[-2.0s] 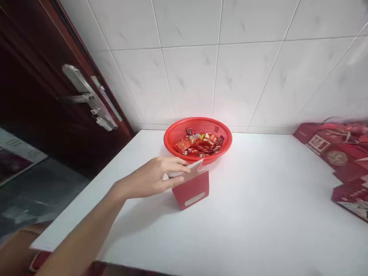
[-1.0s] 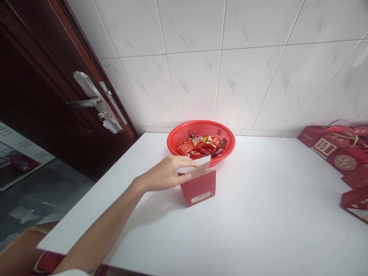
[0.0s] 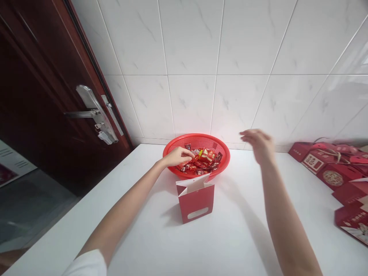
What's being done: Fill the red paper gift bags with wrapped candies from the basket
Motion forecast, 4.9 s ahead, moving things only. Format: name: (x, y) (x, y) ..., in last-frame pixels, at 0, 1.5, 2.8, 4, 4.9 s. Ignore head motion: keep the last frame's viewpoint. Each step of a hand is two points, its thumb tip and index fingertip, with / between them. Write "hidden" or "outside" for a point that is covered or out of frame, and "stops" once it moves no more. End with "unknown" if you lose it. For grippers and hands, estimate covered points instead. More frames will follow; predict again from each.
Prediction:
dark red candy packet with white label: hidden hidden hidden (216, 149) (228, 139)
left hand: (193, 160)/(195, 160) (201, 155)/(203, 152) (206, 157)/(204, 156) (219, 148)/(215, 150) (214, 171)/(217, 165)
right hand: (242, 134)/(240, 133) (218, 157)/(218, 160) (219, 159)/(220, 161) (229, 151)/(226, 151) (226, 135)/(228, 139)

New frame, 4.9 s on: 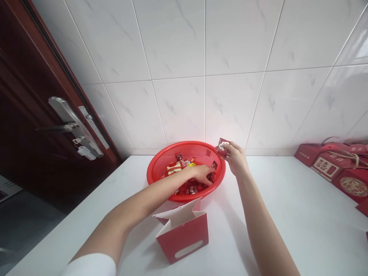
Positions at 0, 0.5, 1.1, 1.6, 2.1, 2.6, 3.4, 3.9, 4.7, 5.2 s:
dark red candy packet with white label: (223, 147) (211, 154) (211, 153) (210, 153) stops
left hand: (211, 185)/(214, 177) (204, 181)/(209, 172) (199, 152)/(197, 145) (194, 159)/(200, 158) (195, 173)/(204, 171) (194, 193)/(204, 183) unknown
right hand: (221, 143)/(223, 147) (208, 154)/(211, 151) (207, 152)/(211, 153) (207, 152)/(209, 153) (206, 152)/(210, 153) (205, 152)/(208, 152) stops

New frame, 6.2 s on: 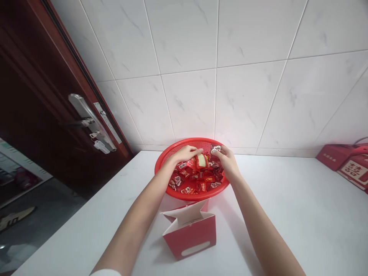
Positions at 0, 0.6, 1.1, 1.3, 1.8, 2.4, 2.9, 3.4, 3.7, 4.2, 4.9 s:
left hand: (205, 151)/(194, 156) (206, 144)/(203, 148) (185, 155)/(183, 154) (185, 165)/(183, 161) (188, 169)/(187, 163) (204, 156)/(197, 155) (196, 158)/(195, 160) (191, 166)/(190, 166) (182, 177)/(187, 173) (180, 178)/(184, 173) (192, 170)/(188, 170)

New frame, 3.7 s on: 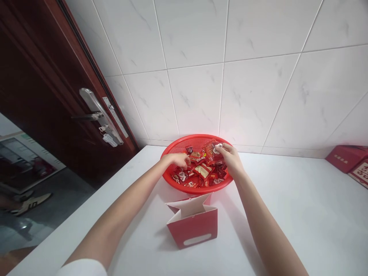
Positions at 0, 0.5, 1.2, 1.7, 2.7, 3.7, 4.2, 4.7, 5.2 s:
dark red candy packet with white label: (218, 149) (217, 149) (216, 149) (215, 144) (219, 153) (200, 197) (201, 204) (202, 194) (202, 196)
bright red snack packet with gold print: (211, 150) (210, 149) (210, 150) (206, 142) (202, 139) (184, 186) (185, 195) (183, 185) (186, 184)
dark red candy packet with white label: hidden hidden (188, 160) (196, 146) (202, 159) (189, 200) (192, 208) stops
left hand: (185, 171)/(190, 168) (182, 173)/(187, 169) (195, 165)/(191, 165) (200, 145)/(202, 146) (185, 197)/(179, 203) (182, 219)/(188, 203) (182, 221)/(195, 200) (182, 221)/(184, 206) (182, 220)/(188, 206)
right hand: (213, 146)/(215, 149) (213, 146)/(216, 150) (212, 146)/(216, 151) (211, 142)/(210, 144) (209, 154)/(211, 154) (194, 200)/(193, 208) (195, 208)/(194, 217) (191, 196)/(200, 203) (191, 199)/(198, 205)

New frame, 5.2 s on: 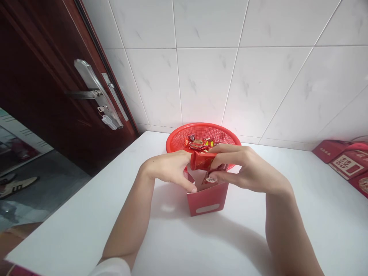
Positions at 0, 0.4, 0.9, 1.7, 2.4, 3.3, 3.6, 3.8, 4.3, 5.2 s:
red paper gift bag: (207, 195) (207, 194) (208, 194) (207, 193) (207, 194) (206, 193) (209, 190) (210, 191) (211, 187) (211, 198)
bright red snack packet with gold print: (204, 161) (207, 160) (212, 176) (212, 180) hidden hidden hidden hidden hidden hidden
left hand: (198, 192)/(201, 182) (197, 192)/(194, 184) (198, 192)/(207, 174) (197, 189)/(212, 172) (196, 185)/(207, 171) (197, 183)/(211, 168) (203, 188)/(213, 167) (200, 185)/(218, 165) (200, 172)/(206, 165) (202, 178)/(208, 174)
right hand: (210, 173)/(215, 179) (218, 162)/(207, 166) (219, 173)/(211, 172) (209, 183)/(203, 190) (211, 180)/(205, 183) (210, 181)/(205, 191) (227, 173)/(225, 158) (221, 184)/(216, 158) (222, 168)/(220, 168) (221, 172)/(218, 169)

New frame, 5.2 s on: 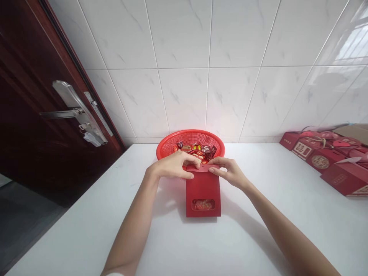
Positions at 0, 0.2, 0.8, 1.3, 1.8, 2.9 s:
red paper gift bag: (203, 192) (203, 192) (204, 202) (205, 185) (206, 186) (205, 191)
left hand: (193, 176)/(198, 172) (197, 168)/(199, 167) (194, 176)/(185, 180) (197, 171)/(197, 174) (196, 174)/(197, 173) (197, 176)/(189, 186)
right hand: (208, 168)/(206, 166) (209, 169)/(208, 168) (205, 172)/(206, 173) (210, 170)/(207, 170) (213, 170)/(208, 169) (214, 174)/(209, 173)

